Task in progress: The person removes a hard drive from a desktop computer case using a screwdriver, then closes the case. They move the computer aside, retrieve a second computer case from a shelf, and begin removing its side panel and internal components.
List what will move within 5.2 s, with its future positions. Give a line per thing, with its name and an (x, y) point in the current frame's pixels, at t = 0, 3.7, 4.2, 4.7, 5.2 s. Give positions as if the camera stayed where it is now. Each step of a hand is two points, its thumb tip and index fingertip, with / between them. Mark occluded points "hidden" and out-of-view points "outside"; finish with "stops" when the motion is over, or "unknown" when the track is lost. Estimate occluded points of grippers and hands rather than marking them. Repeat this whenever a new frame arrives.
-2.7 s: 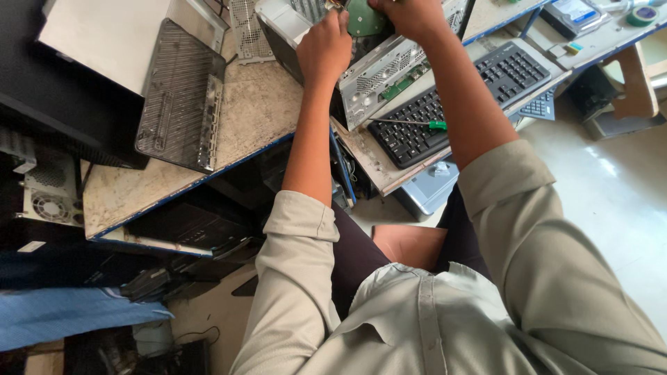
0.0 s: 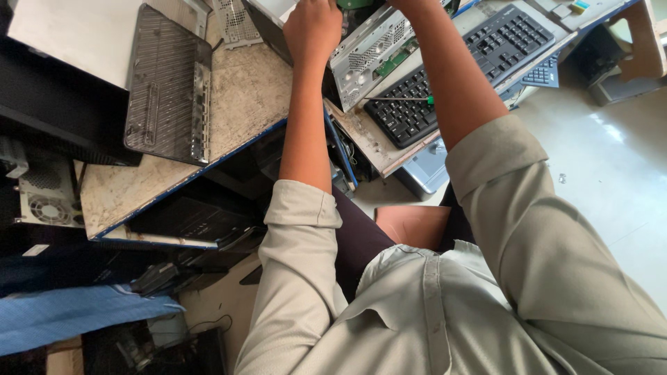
hard drive with green circuit board: (356, 8) outside outside (354, 2) (354, 3)
left hand: outside/(325, 10) outside/(326, 7) outside/(327, 2) outside/(327, 3) outside

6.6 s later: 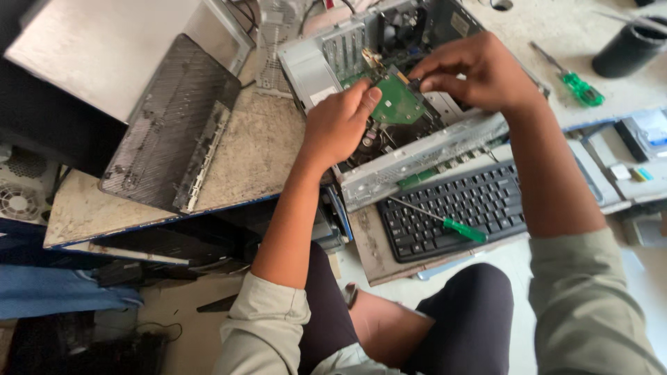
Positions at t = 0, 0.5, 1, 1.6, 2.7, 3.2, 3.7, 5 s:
hard drive with green circuit board: (391, 110) (394, 140) (380, 146) (383, 152) (388, 142) (377, 124) (377, 116) hidden
left hand: (376, 90)/(367, 87) (381, 97)/(369, 101) (386, 105)/(376, 96) (385, 100)/(372, 96) (386, 76)/(388, 62) (382, 80)/(391, 71) (380, 72)/(390, 63) (362, 71)/(362, 80)
right hand: (422, 88)/(415, 75) (408, 102)/(419, 100) (413, 107)/(430, 106) (411, 105)/(415, 93) (418, 95)/(423, 95) (416, 90)/(426, 96) (431, 70)/(423, 84) unknown

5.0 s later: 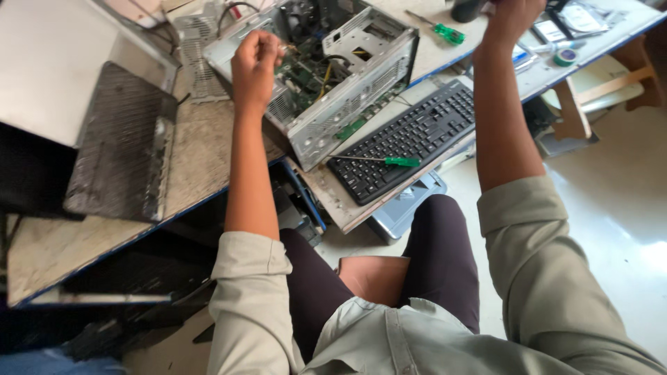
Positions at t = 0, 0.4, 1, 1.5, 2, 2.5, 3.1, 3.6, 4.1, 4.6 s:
hard drive with green circuit board: hidden (448, 53) (437, 45) (411, 40) stops
open desktop computer case: (318, 75) (318, 75) (318, 75) (332, 80) (300, 95) (288, 102) (251, 101) (172, 113) stops
black ribbed front panel: (123, 143) (123, 143) (123, 143) (123, 143) (123, 143) (123, 143) (124, 127) (108, 99) (202, 52) (217, 57)
grey metal side panel: (63, 65) (63, 65) (63, 65) (63, 65) (63, 65) (63, 65) (63, 65) (63, 65) (63, 65) (93, 99)
left hand: (273, 38)/(276, 47) (274, 38)/(280, 45) (249, 41)/(263, 49) (311, 116)/(319, 109) (216, 120)/(220, 115) (145, 159)/(107, 155) (131, 174)/(125, 176) (125, 132)/(129, 126) (201, 109)/(142, 90) (79, 131)/(52, 133)

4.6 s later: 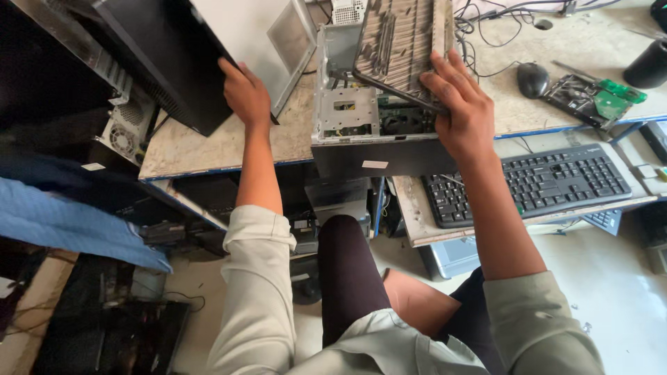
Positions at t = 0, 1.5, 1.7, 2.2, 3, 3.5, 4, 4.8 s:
open desktop computer case: (391, 109) (391, 109) (391, 109) (393, 124) (338, 117) stops
black ribbed front panel: (404, 47) (385, 97) (384, 74) stops
grey metal side panel: (261, 44) (385, 90) (385, 90) (401, 89) (335, 86) stops
VGA cable with blue plug: hidden hidden hidden hidden (435, 137) (487, 126) (497, 119) (497, 119)
thin black USB cables: hidden hidden hidden hidden (420, 96) (420, 96) (429, 83) (429, 77)
left hand: (241, 66)/(222, 60) (397, 156)/(386, 153) (411, 170)/(403, 165) (330, 159)/(306, 149) (274, 148)/(258, 145) (275, 148)/(260, 147) (276, 146)/(261, 146) (277, 150)/(262, 153)
right hand: (448, 109)/(426, 80) (460, 130)/(415, 117) (468, 125)/(433, 109) (445, 162)/(457, 158) (423, 151)/(423, 147) (482, 127)/(475, 120) (415, 117)/(415, 115) (416, 116)/(417, 114)

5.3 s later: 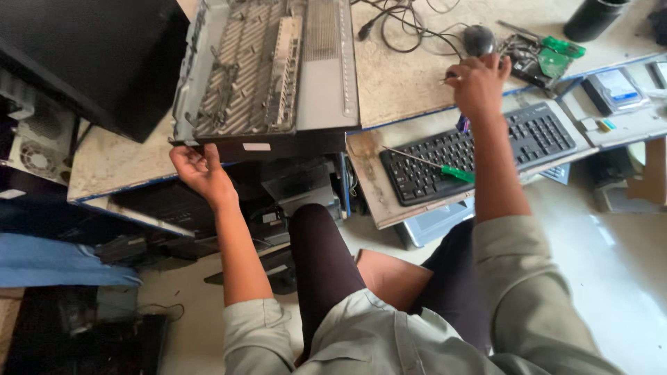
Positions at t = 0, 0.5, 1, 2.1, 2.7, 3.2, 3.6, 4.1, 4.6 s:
open desktop computer case: (269, 106) (267, 101) (253, 87) (244, 84) (247, 84) (249, 90) (248, 92) (232, 91) (203, 85)
grey metal side panel: (269, 68) (266, 58) (252, 47) (242, 39) (244, 39) (243, 46) (242, 55) (230, 51) (201, 43)
black computer tower: (89, 60) (89, 60) (89, 60) (52, 15) (20, 25) (16, 45) (59, 33) stops
left hand: (212, 143)/(194, 147) (203, 134)/(184, 137) (192, 122)/(173, 118) (140, 97)/(18, 85) (142, 101)/(30, 118) (104, 114)/outside (159, 128)/(130, 121) (189, 129)/(156, 136) (176, 122)/(154, 129)
right hand: (446, 80)/(448, 73) (320, 143)/(334, 128) (306, 132)/(327, 91) (296, 137)/(317, 81) (297, 136)/(317, 81) (297, 141)/(310, 84) (299, 141)/(316, 77) (296, 138)/(299, 86) (267, 131)/(280, 71)

